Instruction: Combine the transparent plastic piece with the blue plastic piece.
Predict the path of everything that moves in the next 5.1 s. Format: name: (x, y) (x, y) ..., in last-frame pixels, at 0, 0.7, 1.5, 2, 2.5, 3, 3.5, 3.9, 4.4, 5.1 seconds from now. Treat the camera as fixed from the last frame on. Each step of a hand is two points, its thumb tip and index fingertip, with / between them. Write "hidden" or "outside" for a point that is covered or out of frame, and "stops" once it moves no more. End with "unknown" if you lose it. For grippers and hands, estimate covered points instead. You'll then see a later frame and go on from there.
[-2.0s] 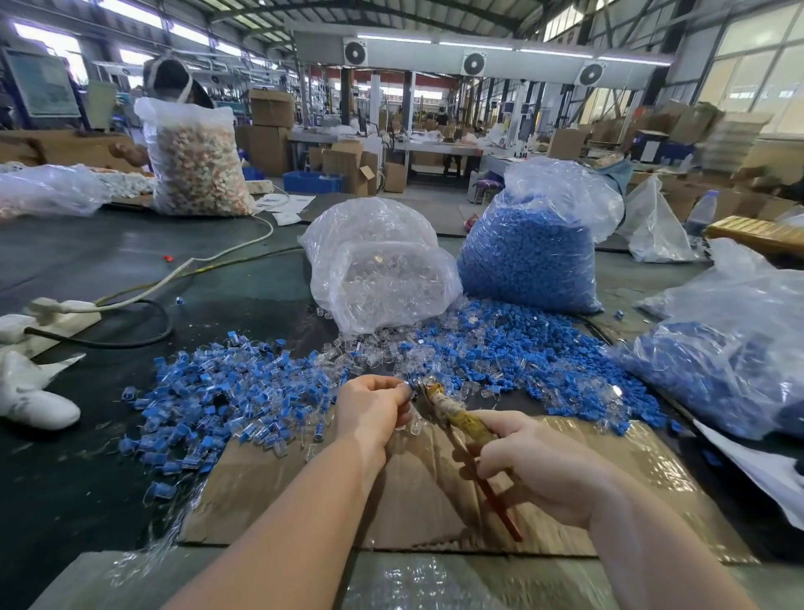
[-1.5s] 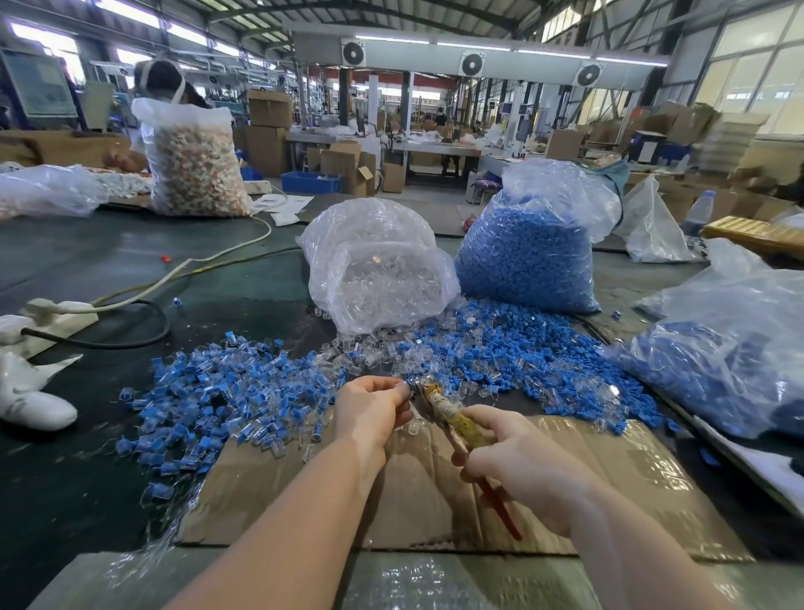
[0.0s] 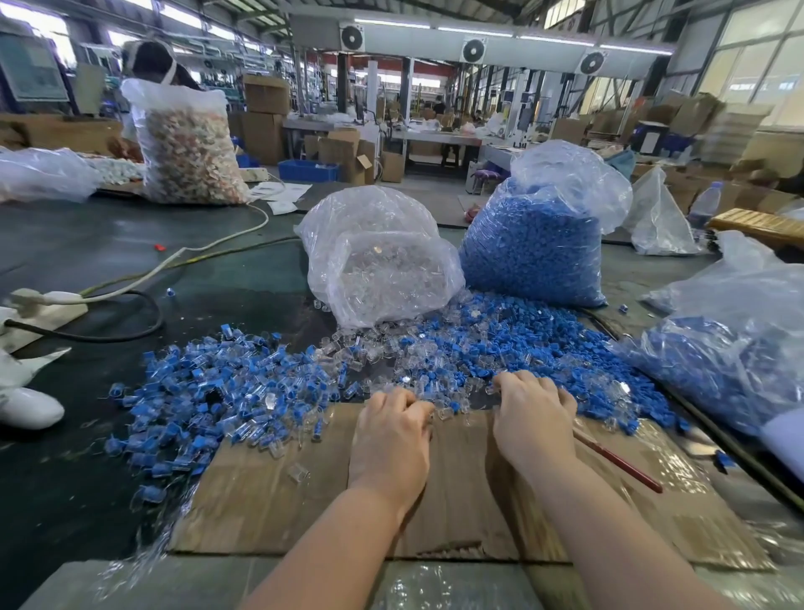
small blue plastic piece: hidden hidden (462, 421) (467, 418) (467, 417) (467, 429) (449, 426) (445, 429) stops
left hand: (432, 413)/(435, 388) (422, 413)/(432, 387) (437, 423)/(439, 409) (435, 425)/(442, 410) (431, 420)/(440, 419) (431, 419)/(440, 421) (430, 418)/(435, 419) (439, 430)/(444, 423) (442, 433)/(449, 429) (437, 425)/(443, 422)
right hand: (508, 395)/(493, 378) (506, 391)/(486, 386) (468, 421)/(468, 424) (471, 413)/(468, 399) (472, 411)/(460, 390) (469, 418)/(466, 418) (457, 431)/(453, 425) (450, 441)/(453, 434) (451, 451)/(457, 443) (431, 440)/(435, 416)

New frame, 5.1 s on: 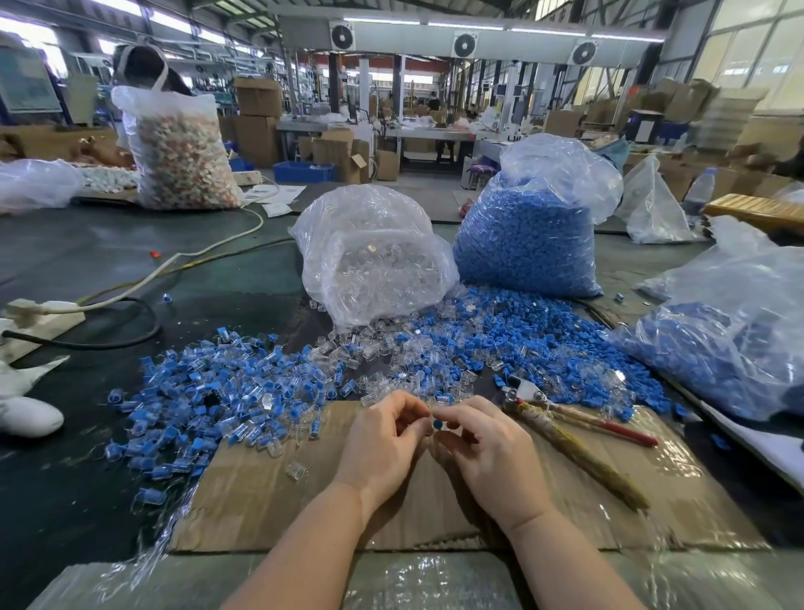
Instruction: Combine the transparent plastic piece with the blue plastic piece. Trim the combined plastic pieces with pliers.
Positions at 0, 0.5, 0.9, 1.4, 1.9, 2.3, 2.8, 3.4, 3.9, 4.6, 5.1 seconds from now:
pliers with red and yellow handles: (565, 428) (565, 428) (554, 425) (489, 419) (465, 428) (469, 432) (472, 433) (503, 426) (549, 434) (560, 443) (560, 443)
small blue plastic piece: (437, 425) (435, 425) (434, 424) (418, 397) (408, 378) (414, 384) (416, 385) hidden hidden hidden hidden
small clear plastic piece: (433, 419) (431, 418) (430, 417) (415, 392) (405, 379) (410, 384) (413, 385) hidden hidden hidden hidden
left hand: (430, 419)/(436, 416) (433, 422)/(432, 420) (430, 420)/(430, 417) (418, 391)/(416, 389) (403, 384)/(404, 381) (407, 382)/(406, 381) (411, 387)/(408, 385) (359, 374)/(364, 374) (342, 375)/(345, 359) (444, 415)/(456, 389) (435, 413)/(444, 383)
right hand: (424, 434)/(428, 410) (487, 403)/(510, 371) (531, 422)/(577, 411) (467, 401)/(488, 438) (441, 410)/(453, 435) (476, 460)/(461, 444) (480, 455)/(464, 449) (479, 446)/(490, 428) (508, 438)/(543, 402) (487, 380)/(490, 376) (470, 377)/(460, 370)

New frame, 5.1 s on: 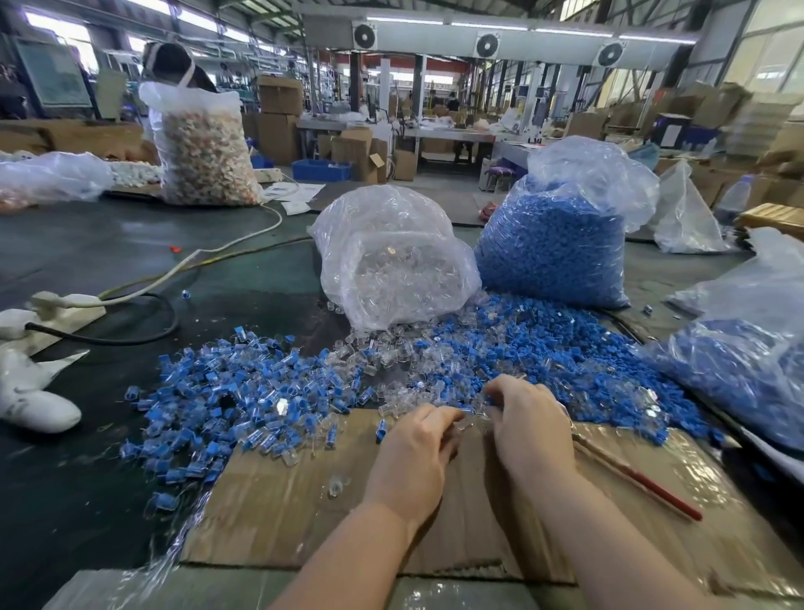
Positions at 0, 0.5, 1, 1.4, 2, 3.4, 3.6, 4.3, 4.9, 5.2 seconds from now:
pliers with red and yellow handles: (578, 455) (578, 455) (578, 455) (578, 455) (578, 455) (580, 455) (584, 456) (499, 456) stops
small blue plastic piece: hidden (482, 436) (480, 440) (472, 437) (473, 447) (466, 446) (464, 431) (440, 396) (442, 397) (431, 399)
small clear plastic piece: (461, 424) (464, 425) (464, 425) (457, 430) (467, 444) (464, 439) (459, 424) (436, 397) (437, 397) (428, 397)
left hand: (458, 428)/(467, 396) (447, 428)/(463, 424) (457, 431)/(462, 418) (456, 429)/(463, 428) (464, 444)/(474, 441) (464, 438)/(469, 435) (458, 427)/(461, 422) (436, 400)/(437, 394) (435, 395)/(436, 389) (424, 392)/(427, 387)
right hand: (494, 391)/(484, 383) (483, 440)/(470, 420) (480, 446)/(471, 421) (473, 444)/(475, 442) (466, 450)/(481, 461) (544, 450)/(602, 421) (560, 452)/(592, 441) (484, 470)/(480, 468) (502, 473)/(484, 478) (486, 495)/(466, 460)

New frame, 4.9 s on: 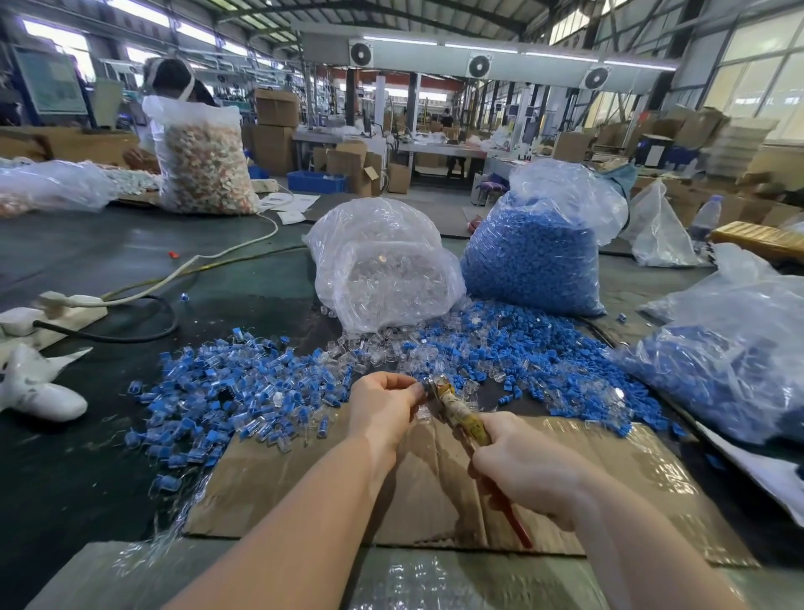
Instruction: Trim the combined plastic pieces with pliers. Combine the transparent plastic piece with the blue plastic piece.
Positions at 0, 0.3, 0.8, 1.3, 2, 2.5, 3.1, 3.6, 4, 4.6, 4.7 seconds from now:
pliers with red and yellow handles: (475, 436) (476, 435) (530, 451) (537, 458) stops
left hand: (419, 388)/(420, 382) (409, 386)/(412, 380) (316, 375)/(327, 363) (423, 408)/(426, 392) (417, 407)/(427, 377) (420, 416)/(427, 405) (431, 426)/(423, 411) (436, 428)/(427, 424) (420, 420)/(427, 412) (429, 426)/(433, 420) (427, 423)/(431, 417)
right hand: (477, 455)/(460, 459) (462, 474)/(445, 443) (491, 456)/(526, 425) (533, 404)/(509, 380) (514, 402)/(504, 400) (445, 407)/(446, 413) (444, 426)/(453, 432) (444, 426)/(448, 431) (441, 426)/(439, 426) (432, 432)/(437, 433) (426, 433)/(432, 425)

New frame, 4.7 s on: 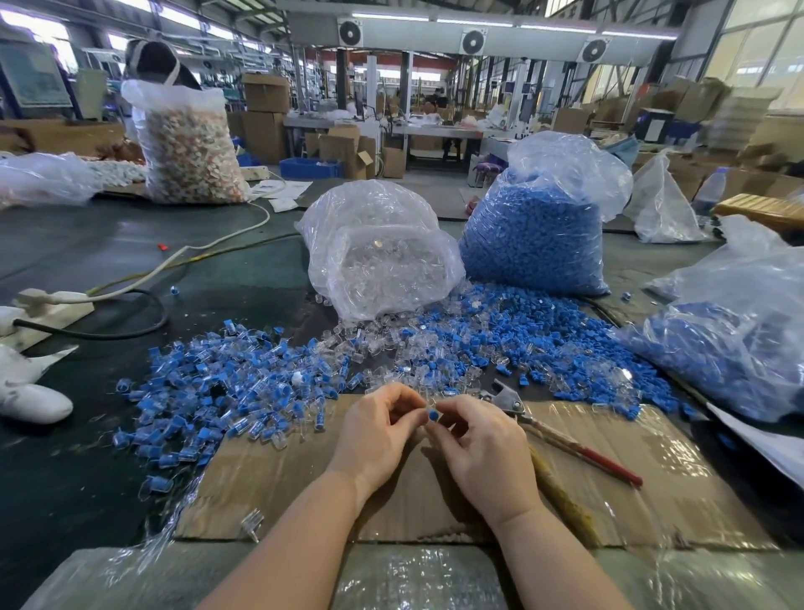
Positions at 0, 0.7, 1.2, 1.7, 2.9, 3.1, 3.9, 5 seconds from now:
pliers with red and yellow handles: (546, 447) (546, 447) (532, 437) (473, 429) (491, 425) (529, 434) (554, 449) (554, 449)
small blue plastic piece: (433, 415) (431, 417) (427, 410) (417, 383) (401, 388) hidden hidden hidden
small clear plastic piece: (428, 410) (429, 411) (424, 404) (413, 382) (399, 386) hidden hidden hidden
left hand: (427, 412)/(431, 406) (429, 413)/(433, 407) (422, 408)/(427, 404) (415, 384)/(415, 380) (396, 382)/(398, 379) (347, 364)/(353, 357) (416, 394)/(422, 373) (426, 402)/(422, 384)
right hand: (426, 423)/(432, 414) (431, 426)/(430, 404) (504, 438)/(544, 411) (451, 398)/(466, 441) (479, 454)/(464, 439) (495, 442)/(516, 430) (537, 387)/(511, 364) (461, 403)/(447, 394)

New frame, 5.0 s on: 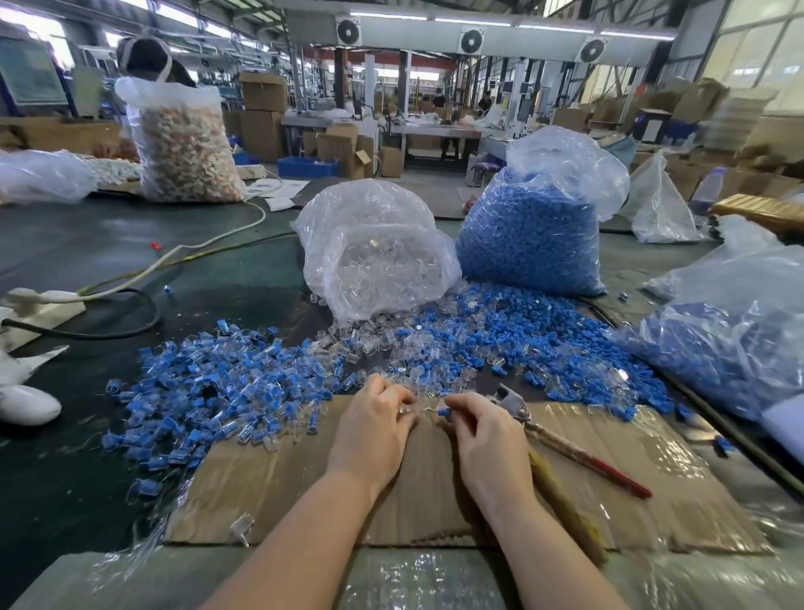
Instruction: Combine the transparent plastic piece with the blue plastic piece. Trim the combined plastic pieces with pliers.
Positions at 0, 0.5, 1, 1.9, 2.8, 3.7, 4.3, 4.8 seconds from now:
pliers with red and yellow handles: (550, 452) (550, 452) (550, 452) (550, 452) (550, 452) (550, 452) (534, 438) (469, 428)
small blue plastic piece: (445, 411) (442, 412) (441, 412) (434, 405) (430, 416) (427, 420) (420, 402) (410, 379)
small clear plastic piece: (408, 407) (417, 411) (426, 409) (420, 402) (424, 416) (425, 412) (417, 396) (406, 377)
left hand: (420, 403)/(416, 385) (418, 410)/(430, 403) (420, 408)/(431, 400) (416, 406)/(421, 402) (423, 417)/(429, 412) (427, 416)/(428, 411) (416, 401)/(416, 394) (406, 380)/(405, 375)
right hand: (455, 404)/(441, 395) (452, 408)/(441, 401) (449, 410)/(440, 404) (438, 409)/(440, 415) (425, 419)/(432, 424) (429, 421)/(431, 405) (507, 435)/(537, 429) (444, 381)/(464, 429)

